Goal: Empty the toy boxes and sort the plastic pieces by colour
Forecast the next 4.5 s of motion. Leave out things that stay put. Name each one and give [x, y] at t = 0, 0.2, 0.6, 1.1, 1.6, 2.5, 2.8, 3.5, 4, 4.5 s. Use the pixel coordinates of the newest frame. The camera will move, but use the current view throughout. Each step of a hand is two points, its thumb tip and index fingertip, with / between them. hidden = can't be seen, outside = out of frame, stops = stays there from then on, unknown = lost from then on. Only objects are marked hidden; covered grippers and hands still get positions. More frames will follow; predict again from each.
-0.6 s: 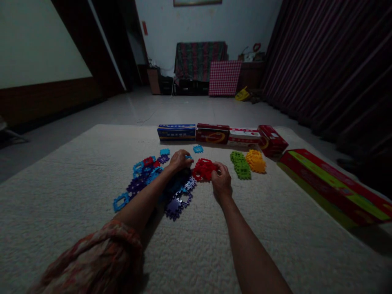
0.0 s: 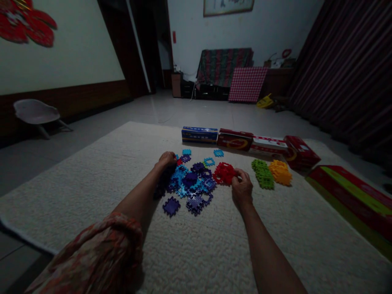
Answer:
red plastic tile: [184, 158] [188, 158] [196, 157] hidden hidden hidden hidden hidden hidden hidden
red plastic tile: [179, 163] [179, 163] [179, 163] [179, 163] [179, 159] [178, 153] [209, 169] hidden hidden hidden
left hand: [175, 159]/[175, 157] [176, 160]/[176, 157] [199, 161]/[197, 154] [215, 170]/[214, 161] [186, 164]/[181, 160] [181, 152]/[177, 157] [207, 162]/[204, 169] [207, 162]/[207, 160] [199, 166]/[201, 158] [200, 165]/[200, 163]
right hand: [235, 178]/[232, 171] [235, 178]/[233, 171] [236, 177]/[234, 170] [237, 187]/[237, 179] [238, 191]/[235, 184] stops

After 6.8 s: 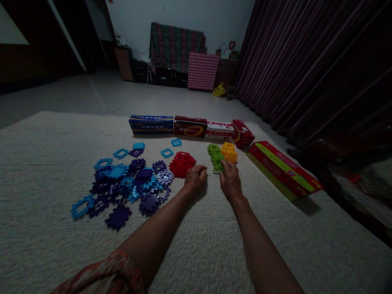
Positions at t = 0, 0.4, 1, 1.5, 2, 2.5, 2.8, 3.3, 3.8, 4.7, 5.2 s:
heap of blue and purple tiles: [128, 186] [128, 186] [128, 186] [116, 189] [110, 182] [114, 179] [109, 178] [110, 176] [114, 176] stops
light blue plastic tile: [176, 143] [176, 143] [176, 143] [176, 143] [176, 143] [176, 143] [176, 143] [177, 145] [166, 143] stops
left hand: [204, 171]/[208, 168] [204, 172]/[209, 169] [193, 187]/[195, 186] [171, 187]/[173, 192] [160, 171]/[164, 170] [167, 155]/[173, 150] [164, 149]/[167, 146] [176, 148]/[180, 146] [183, 150]/[186, 149] [190, 156]/[193, 153] [189, 150]/[189, 149]
right hand: [222, 172]/[220, 160] [222, 171]/[222, 158] [208, 177]/[206, 167] [209, 178]/[206, 171] [208, 178]/[205, 172] [208, 178]/[204, 173] [207, 171]/[203, 167] [201, 166]/[196, 161] [186, 170]/[191, 157] [191, 171]/[190, 160] [191, 171]/[191, 160]

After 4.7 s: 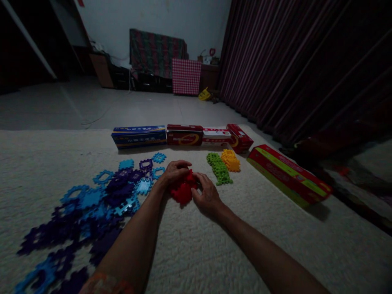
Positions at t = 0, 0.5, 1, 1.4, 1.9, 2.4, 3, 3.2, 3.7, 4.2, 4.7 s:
red square frame tile: hidden hidden hidden hidden [197, 180] [192, 163] [190, 165] [190, 162] [192, 167] [192, 168] [194, 159]
left hand: [190, 171]/[192, 166] [188, 165]/[188, 162] [191, 170]/[191, 167] [188, 166]/[189, 163] [176, 160]/[178, 156] stops
right hand: [193, 189]/[190, 175] [193, 189]/[191, 175] [192, 189]/[190, 178] [196, 190]/[190, 181] [200, 180]/[196, 176] [196, 163]/[194, 159] [195, 163]/[191, 162] [195, 161]/[192, 160] [198, 169]/[192, 168] [198, 170]/[193, 171] [198, 161]/[194, 159]

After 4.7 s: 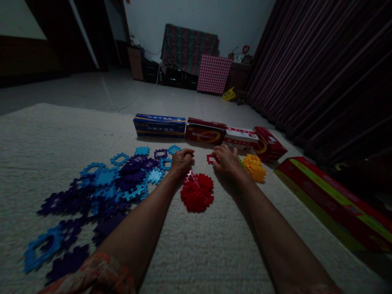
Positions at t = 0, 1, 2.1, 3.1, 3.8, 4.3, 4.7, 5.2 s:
solid red tile: hidden [211, 171] [213, 158] [213, 158] [213, 158] hidden hidden hidden
red tile with cutout: hidden hidden hidden [204, 199] [211, 173] [215, 158] stops
right hand: [215, 162]/[211, 158] [211, 176]/[208, 170] [208, 176]/[204, 171] [204, 192]/[205, 193] [213, 177]/[209, 172] [216, 166]/[212, 161] [217, 161]/[211, 152] [198, 200]/[187, 185]

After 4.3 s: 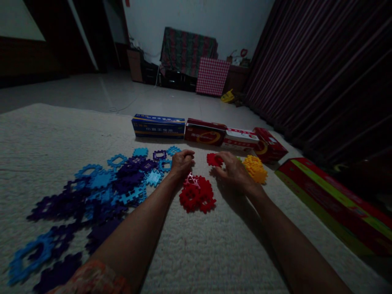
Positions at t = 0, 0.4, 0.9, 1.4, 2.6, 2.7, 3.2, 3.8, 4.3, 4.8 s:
red four-pane window tile: hidden hidden hidden [195, 194] [205, 172] [213, 162] [214, 157] stops
right hand: [216, 167]/[212, 162] [217, 162]/[210, 153] [199, 203]/[187, 187] [198, 204]/[184, 196] [212, 180]/[201, 168] [216, 170]/[208, 158] [218, 161]/[213, 151] [209, 208]/[203, 195] [200, 210]/[195, 197] [195, 208]/[192, 203]

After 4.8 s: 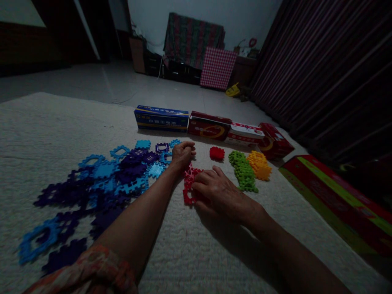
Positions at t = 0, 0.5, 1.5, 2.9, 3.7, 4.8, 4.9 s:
red tile with arched opening: [190, 196] [213, 163] [211, 171] [218, 151] [218, 151] hidden hidden
red four-pane window tile: hidden [203, 196] [203, 196] [201, 196] [213, 175] [216, 152] [215, 153]
right hand: [197, 201]/[194, 196] [218, 159]/[214, 162] [212, 176]/[213, 175] [202, 209]/[198, 187] [212, 185]/[208, 170] [220, 161]/[214, 149] [220, 162]/[214, 149]

